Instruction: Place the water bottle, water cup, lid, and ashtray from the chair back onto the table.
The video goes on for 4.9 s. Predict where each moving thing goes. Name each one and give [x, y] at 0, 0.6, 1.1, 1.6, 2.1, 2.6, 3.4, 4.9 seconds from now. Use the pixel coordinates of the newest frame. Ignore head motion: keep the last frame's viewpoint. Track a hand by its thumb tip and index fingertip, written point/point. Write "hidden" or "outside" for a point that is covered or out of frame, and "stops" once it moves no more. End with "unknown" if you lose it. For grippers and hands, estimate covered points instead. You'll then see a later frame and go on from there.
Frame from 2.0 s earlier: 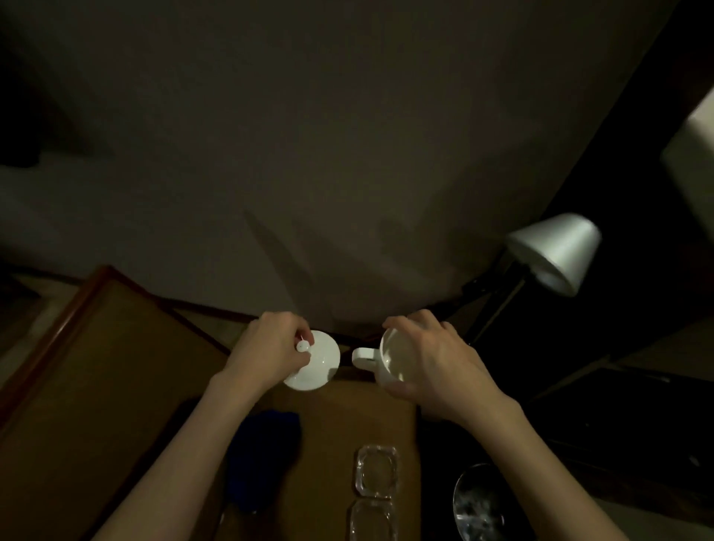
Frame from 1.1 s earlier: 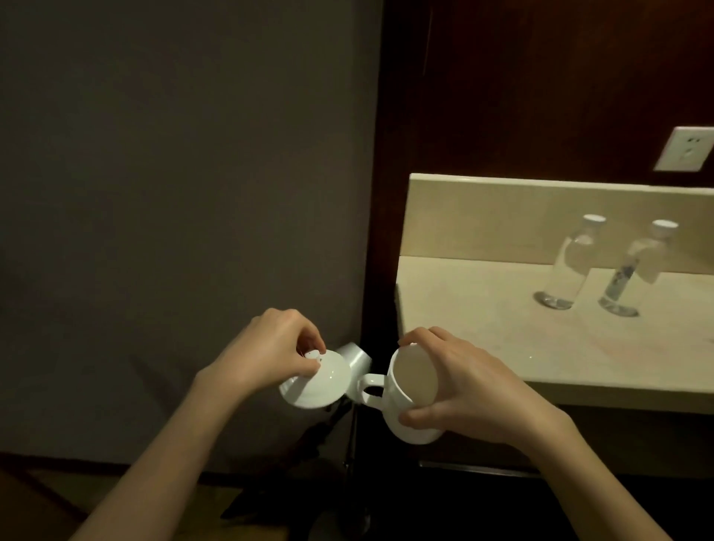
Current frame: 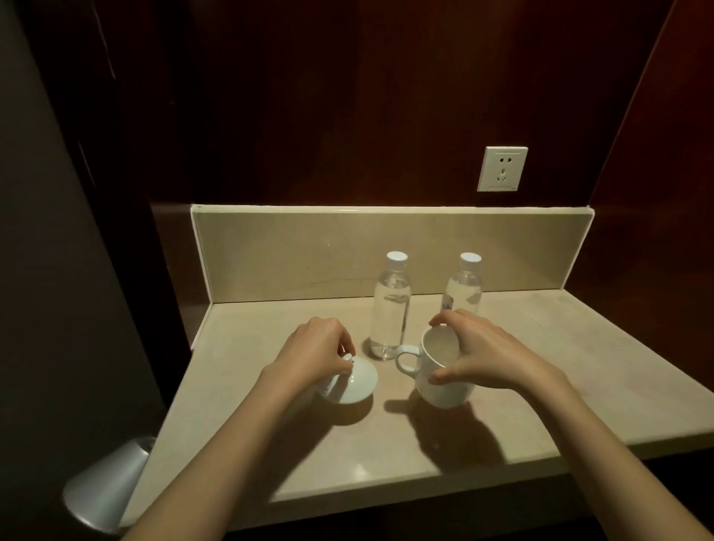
left hand: [349, 361]/[354, 353] [348, 363]/[354, 357] [328, 368]/[328, 352] [162, 466]/[166, 443] outside outside outside outside
right hand: [425, 375]/[429, 321] [428, 366]/[428, 319] [403, 357]/[403, 306] [248, 462]/[249, 409] outside outside outside outside

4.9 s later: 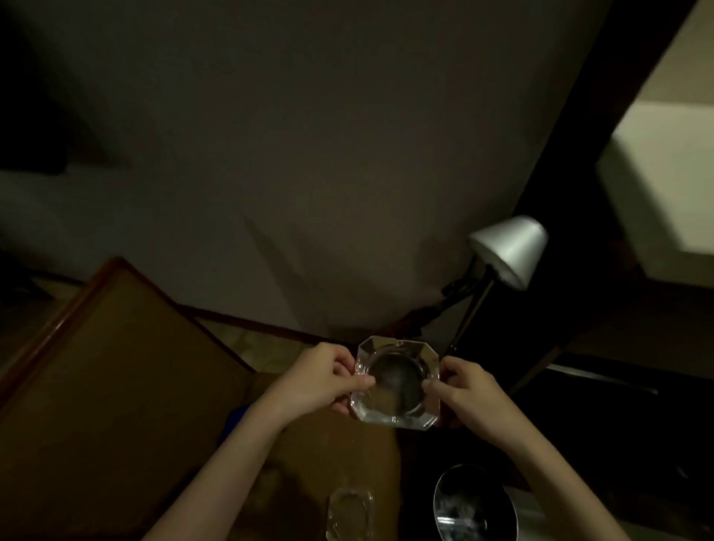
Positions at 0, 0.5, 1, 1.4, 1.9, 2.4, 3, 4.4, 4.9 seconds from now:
square glass ashtray: [396, 382] [662, 341] outside outside outside outside stops
left hand: [378, 374]/[365, 373] [617, 327]/[574, 322] outside outside outside outside [572, 309]/[548, 277] [331, 489]/[318, 471] [340, 515]/[333, 508]
right hand: [423, 375]/[428, 381] outside/[713, 358] outside outside outside outside [671, 317]/[663, 285] [369, 495]/[382, 474] [363, 513]/[373, 506]

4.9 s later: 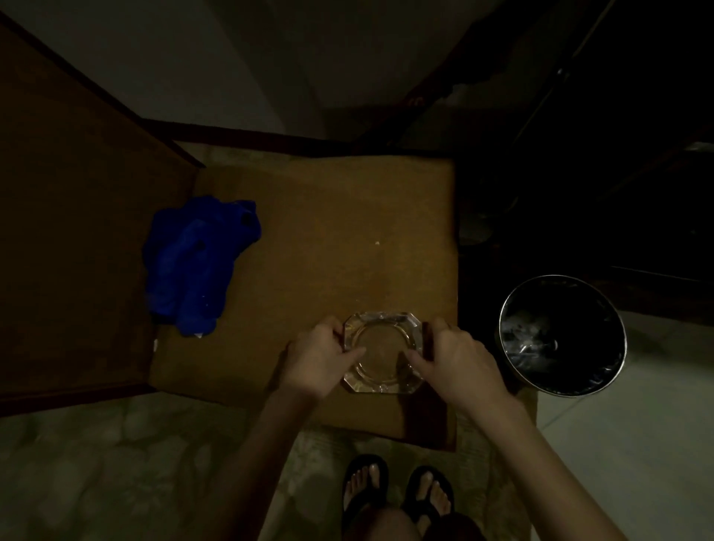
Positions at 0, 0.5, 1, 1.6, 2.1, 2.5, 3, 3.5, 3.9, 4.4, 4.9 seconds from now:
left hand: [365, 349]/[352, 340] [347, 339]/[334, 327] unknown
right hand: [405, 344]/[421, 333] [415, 331]/[418, 333] unknown

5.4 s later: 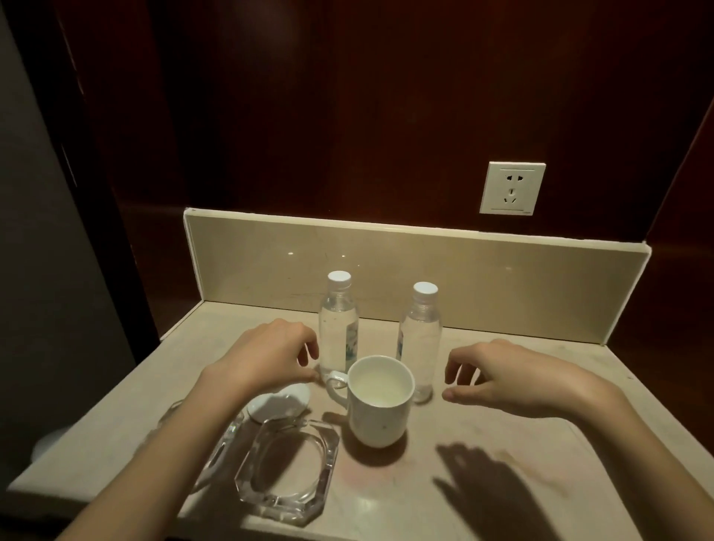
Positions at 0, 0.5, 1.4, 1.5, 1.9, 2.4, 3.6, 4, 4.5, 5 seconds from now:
clear water bottle with white cap: [338, 328] [338, 328] [349, 326] [358, 324] [447, 290] [566, 307] [585, 308] stops
clear water bottle with white cap: [418, 341] [418, 341] [423, 341] [434, 344] [550, 338] [639, 318] [622, 312] [624, 311] [619, 314] [622, 317]
left hand: [319, 370]/[318, 356] [333, 336]/[320, 313] [364, 326]/[363, 295] [376, 325]/[374, 293] [482, 292]/[466, 258] [600, 304]/[570, 278] [615, 298]/[580, 264] [615, 273]/[602, 258] [604, 271]/[610, 257] [614, 276]/[591, 260]
right hand: [434, 392]/[445, 385] [442, 340]/[450, 324] [407, 333]/[426, 310] [420, 334]/[439, 314] [545, 318]/[561, 310] [620, 308]/[642, 293] [619, 281]/[638, 265] [629, 263]/[645, 254] [639, 267]/[630, 258] [624, 272]/[638, 256]

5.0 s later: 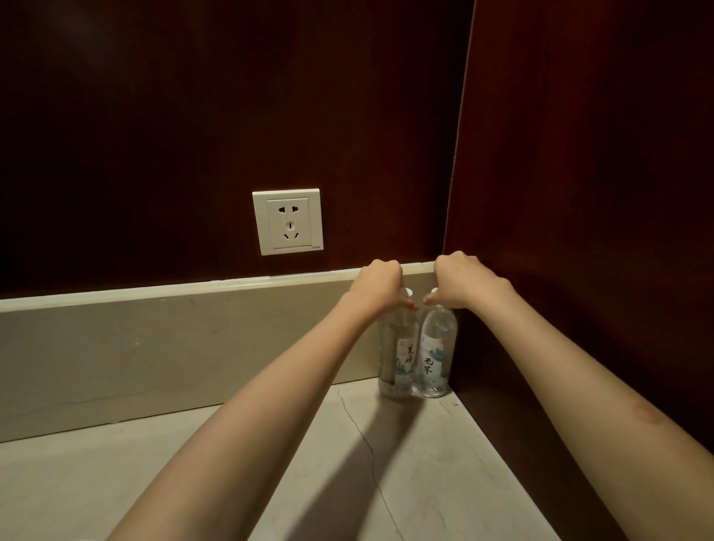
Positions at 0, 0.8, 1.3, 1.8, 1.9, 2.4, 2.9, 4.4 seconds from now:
white ceramic mug: outside outside outside outside outside outside outside [352, 376]
white ceramic lid with knob: outside outside outside outside outside outside outside [241, 436]
left hand: [418, 304]/[399, 287] [424, 301]/[401, 297] [410, 311]/[387, 290] [280, 375]/[276, 349] [244, 396]/[241, 369] [1, 540]/[15, 499] outside [235, 421]/[238, 409]
right hand: [425, 299]/[437, 277] [441, 297]/[436, 279] [431, 297]/[432, 278] [335, 357]/[338, 335] [303, 375]/[308, 351] [115, 499]/[136, 457] outside [337, 391]/[332, 339]

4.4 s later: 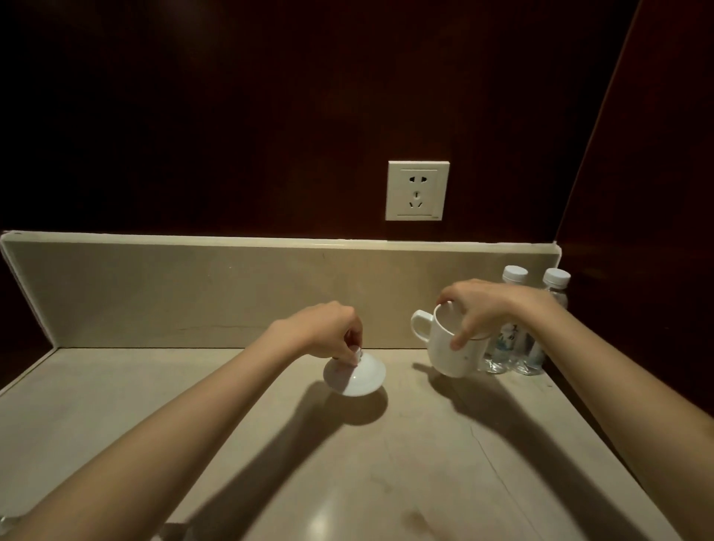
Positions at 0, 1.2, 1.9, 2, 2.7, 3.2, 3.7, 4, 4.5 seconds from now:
white ceramic lid with knob: [355, 374] [388, 362] [443, 311] [457, 313] [463, 322] stops
left hand: [356, 359]/[357, 350] [387, 347]/[388, 341] [442, 299]/[443, 294] [454, 301]/[453, 296] [464, 310]/[462, 303] [353, 365]/[357, 348] [159, 454]/[170, 426] [113, 497]/[124, 468] outside
right hand: [448, 348]/[439, 304] [445, 354]/[445, 313] [506, 375]/[506, 359] [519, 399]/[519, 379] [520, 420]/[517, 398] [435, 412]/[432, 387] [258, 452]/[267, 417] [232, 479]/[247, 444] outside/[219, 539]

